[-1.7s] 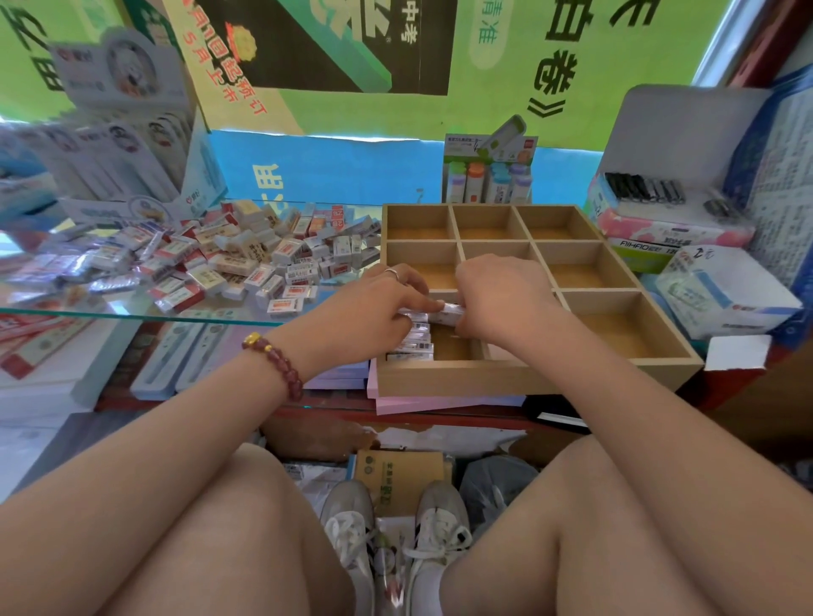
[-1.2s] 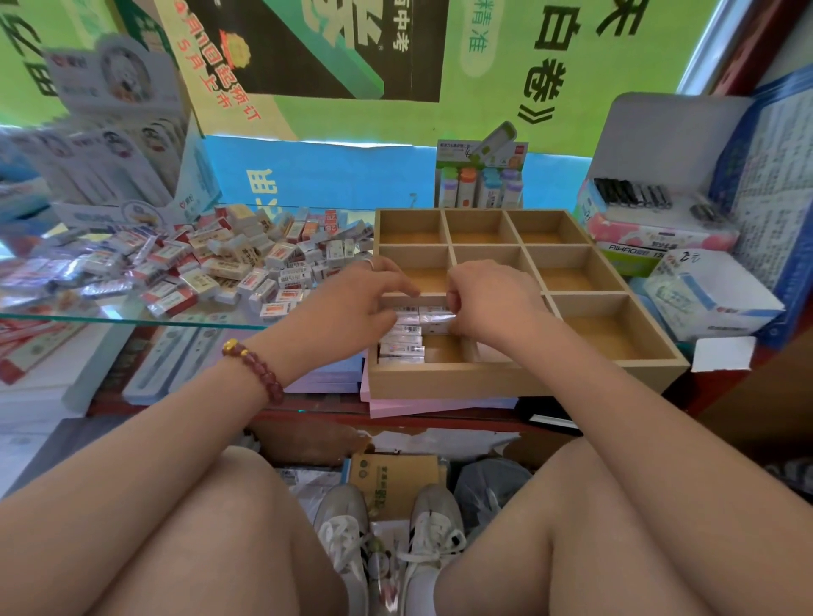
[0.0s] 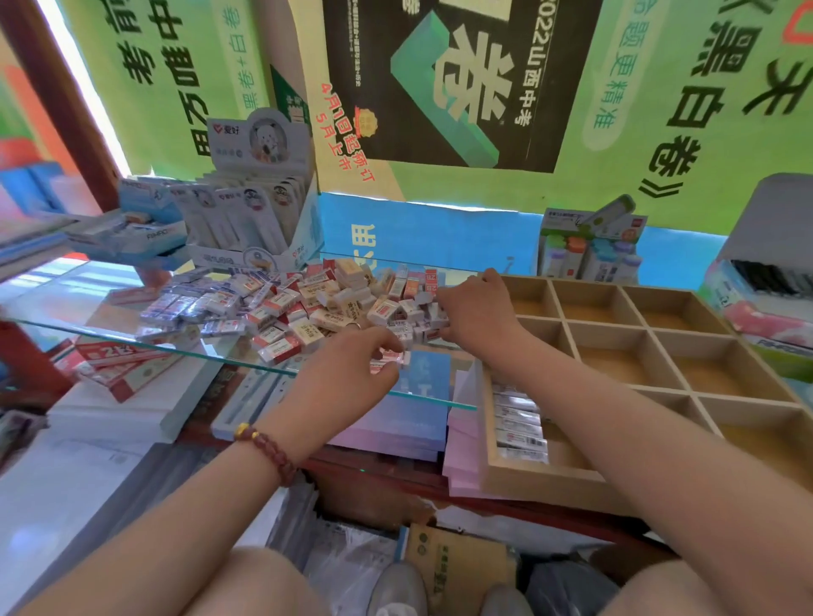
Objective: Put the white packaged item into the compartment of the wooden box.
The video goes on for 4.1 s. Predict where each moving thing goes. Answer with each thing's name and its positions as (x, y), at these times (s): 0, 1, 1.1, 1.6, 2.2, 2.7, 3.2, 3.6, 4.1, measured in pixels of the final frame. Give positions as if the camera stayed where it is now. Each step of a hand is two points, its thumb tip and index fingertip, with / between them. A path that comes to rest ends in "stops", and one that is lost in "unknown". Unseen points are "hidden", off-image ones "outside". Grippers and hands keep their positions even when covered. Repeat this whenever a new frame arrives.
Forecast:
white wrapped eraser: (395, 354) (548, 369) (553, 376) (569, 373) (574, 401) (569, 414) (559, 409) (560, 412) (568, 417)
white wrapped eraser: (440, 314) (590, 386) (596, 387) (600, 379) (582, 412) (573, 425) (561, 423) (563, 425) (570, 433)
left hand: (394, 360)/(407, 346) (542, 348)/(553, 351) (553, 354)/(570, 356) (593, 394)/(591, 362) (540, 409)/(552, 380) (518, 417)/(537, 414) (516, 431)/(543, 437) (512, 431)/(540, 436) (445, 337)/(458, 341)
right hand: (438, 309)/(441, 296) (589, 378)/(617, 361) (594, 381)/(630, 366) (590, 371)/(610, 358) (574, 417)/(557, 382) (560, 434)/(550, 388) (563, 415)/(554, 389) (563, 429)/(561, 398) (585, 371)/(567, 371)

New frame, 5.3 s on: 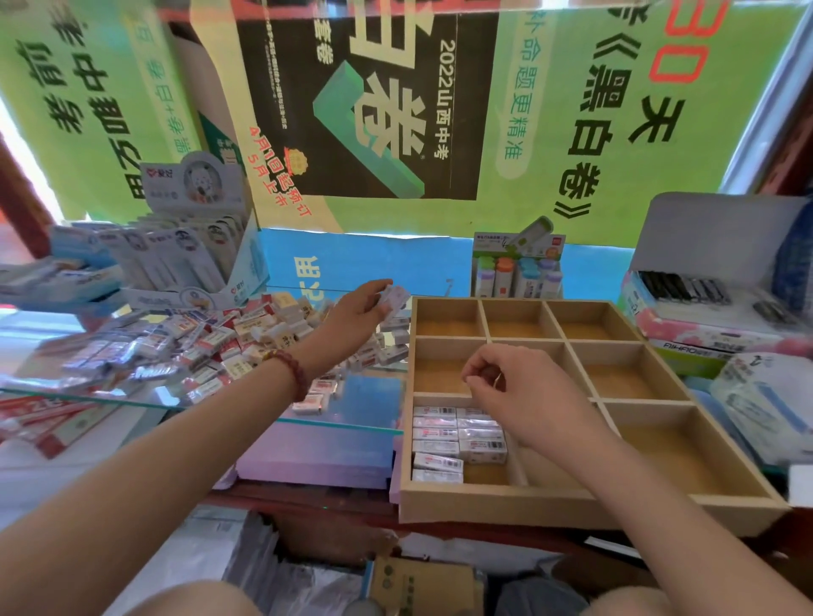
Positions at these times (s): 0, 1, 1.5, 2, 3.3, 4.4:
white wrapped erasers: (391, 300) (481, 431) (482, 462) stops
left hand: (392, 299)/(393, 280) (474, 447)/(472, 414) (445, 472)/(466, 469) (442, 468)/(458, 459) (466, 446)/(468, 444) (442, 455)/(468, 446)
right hand: (463, 374)/(455, 371) (478, 446)/(470, 407) (480, 468)/(474, 435) (484, 461)/(470, 438) (492, 470)/(492, 453) (475, 446)/(464, 437)

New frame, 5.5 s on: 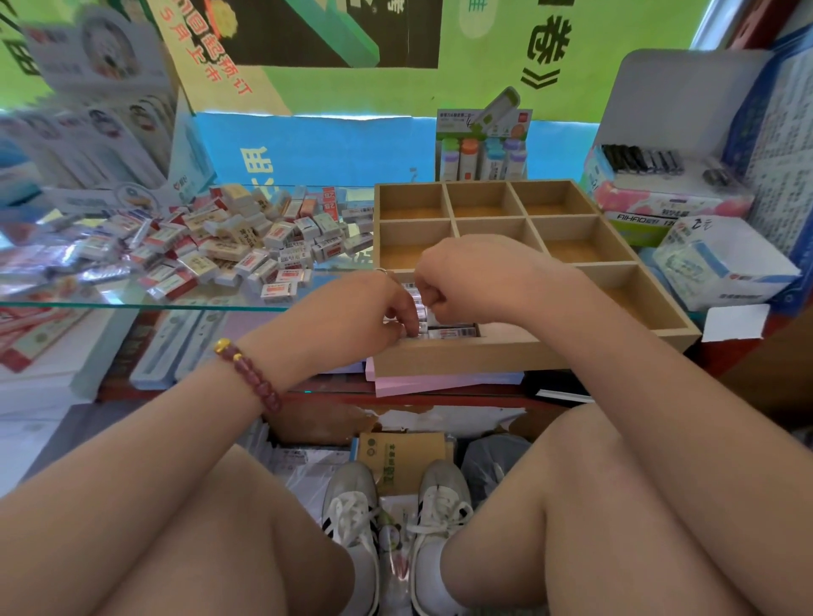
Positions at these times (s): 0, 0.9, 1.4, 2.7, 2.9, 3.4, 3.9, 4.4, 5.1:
white wrapped eraser: hidden hidden hidden hidden hidden hidden hidden (356, 245) (397, 182)
white wrapped eraser: hidden hidden hidden hidden hidden hidden hidden (353, 241) (366, 183)
left hand: (400, 322)/(422, 331) (419, 324)/(419, 332) (411, 329)/(421, 331) (339, 239)/(338, 220) (328, 242)/(333, 221) (375, 247)/(368, 203) (370, 230)/(361, 209) (353, 256)/(361, 233) (402, 204)/(386, 185)
right hand: (434, 298)/(442, 303) (431, 309)/(423, 310) (447, 320)/(435, 304) (419, 241)/(411, 245) (413, 248)/(405, 252) (423, 219)/(412, 223) (456, 227)/(447, 236) (440, 240)/(432, 249) (419, 211)/(405, 133)

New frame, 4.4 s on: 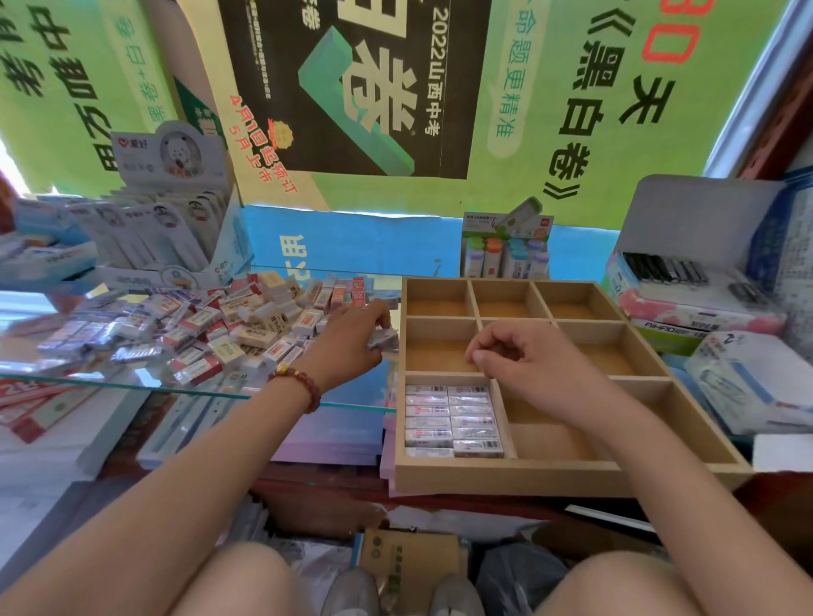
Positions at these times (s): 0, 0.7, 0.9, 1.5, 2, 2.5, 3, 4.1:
white wrapped eraser: (381, 338) (430, 294) (463, 331) (535, 331) (536, 329) (523, 315) (522, 332) (517, 351)
white wrapped eraser: (379, 334) (400, 294) (430, 317) (483, 316) (502, 311) (493, 314) (512, 338) (514, 363)
left hand: (377, 348)/(387, 327) (434, 315)/(419, 297) (463, 346)/(459, 323) (470, 301)/(505, 294) (498, 326)/(509, 293) (504, 321)/(504, 304) (532, 340)/(520, 326) (510, 372)/(510, 328)
right hand: (469, 351)/(461, 361) (453, 330)/(444, 261) (458, 343)/(433, 301) (524, 325)/(514, 320) (533, 328)/(515, 295) (536, 313)/(506, 307) (512, 331)/(530, 329) (512, 371)/(515, 340)

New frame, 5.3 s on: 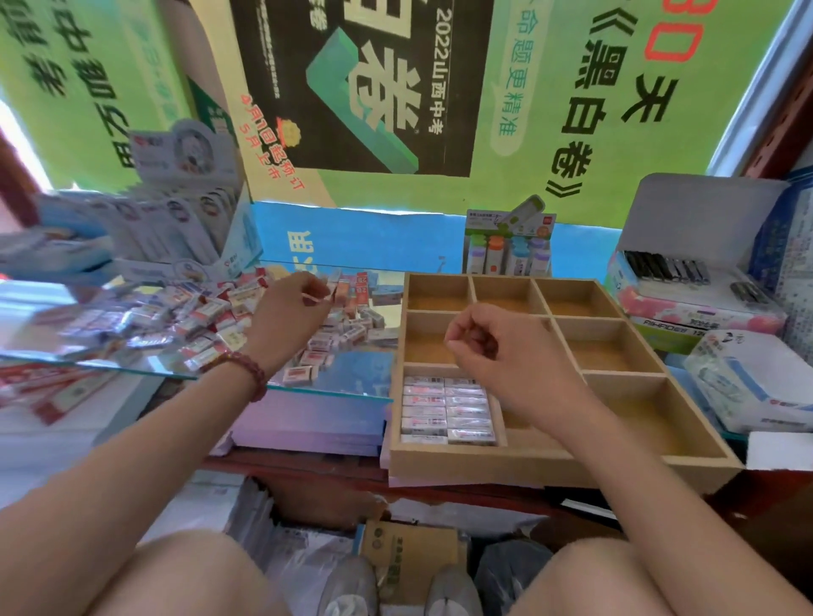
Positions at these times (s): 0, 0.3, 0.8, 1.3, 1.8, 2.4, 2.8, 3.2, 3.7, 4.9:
white wrapped erasers: hidden hidden (392, 297) (390, 298) (385, 269) (488, 355) (508, 347) (520, 376) (522, 376) (523, 413)
left hand: (323, 298)/(329, 293) (376, 289)/(380, 265) (397, 299)/(397, 282) (397, 303)/(393, 297) (396, 277)/(390, 269) (504, 348)/(496, 339) (536, 367)/(503, 333) (522, 397)/(515, 365) (516, 399)/(512, 367) (320, 323)/(334, 316)
right hand: (448, 343)/(446, 345) (421, 333)/(418, 338) (428, 330)/(427, 332) (436, 334)/(431, 340) (448, 333)/(446, 336) (506, 287)/(471, 329) (520, 328)/(516, 343) (521, 396)/(516, 364) (522, 399)/(517, 364) (449, 328)/(447, 329)

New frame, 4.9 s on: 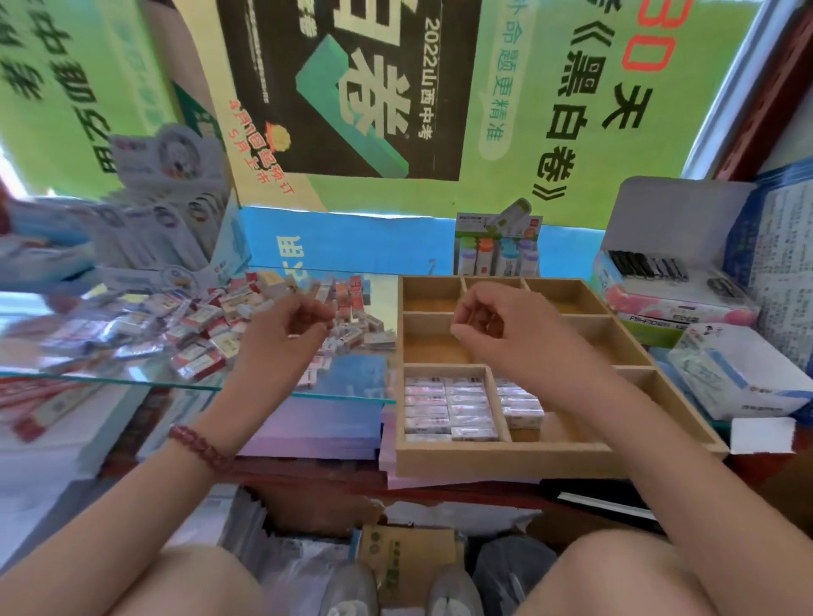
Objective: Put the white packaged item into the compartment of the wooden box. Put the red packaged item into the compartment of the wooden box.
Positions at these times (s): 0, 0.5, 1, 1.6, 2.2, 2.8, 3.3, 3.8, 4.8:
white wrapped eraser: (379, 339) (372, 336) (363, 321) (329, 321) (326, 323) (326, 326) (320, 325) (417, 315) (500, 341)
white wrapped eraser: hidden hidden hidden hidden (378, 298) (379, 313) (369, 271) (469, 299) (518, 354)
left hand: (320, 326)/(336, 318) (295, 333)/(307, 326) (319, 318)/(325, 307) (337, 326)/(326, 313) (335, 331)/(322, 314) (331, 334)/(321, 317) (328, 335)/(317, 317) (428, 333)/(415, 306) (515, 355)/(508, 332)
right hand: (451, 327)/(449, 328) (382, 334)/(374, 312) (379, 324)/(369, 305) (372, 300)/(344, 261) (381, 307)/(370, 283) (378, 317)/(372, 302) (351, 262)/(368, 260) (472, 296)/(464, 292) (520, 359)/(513, 317)

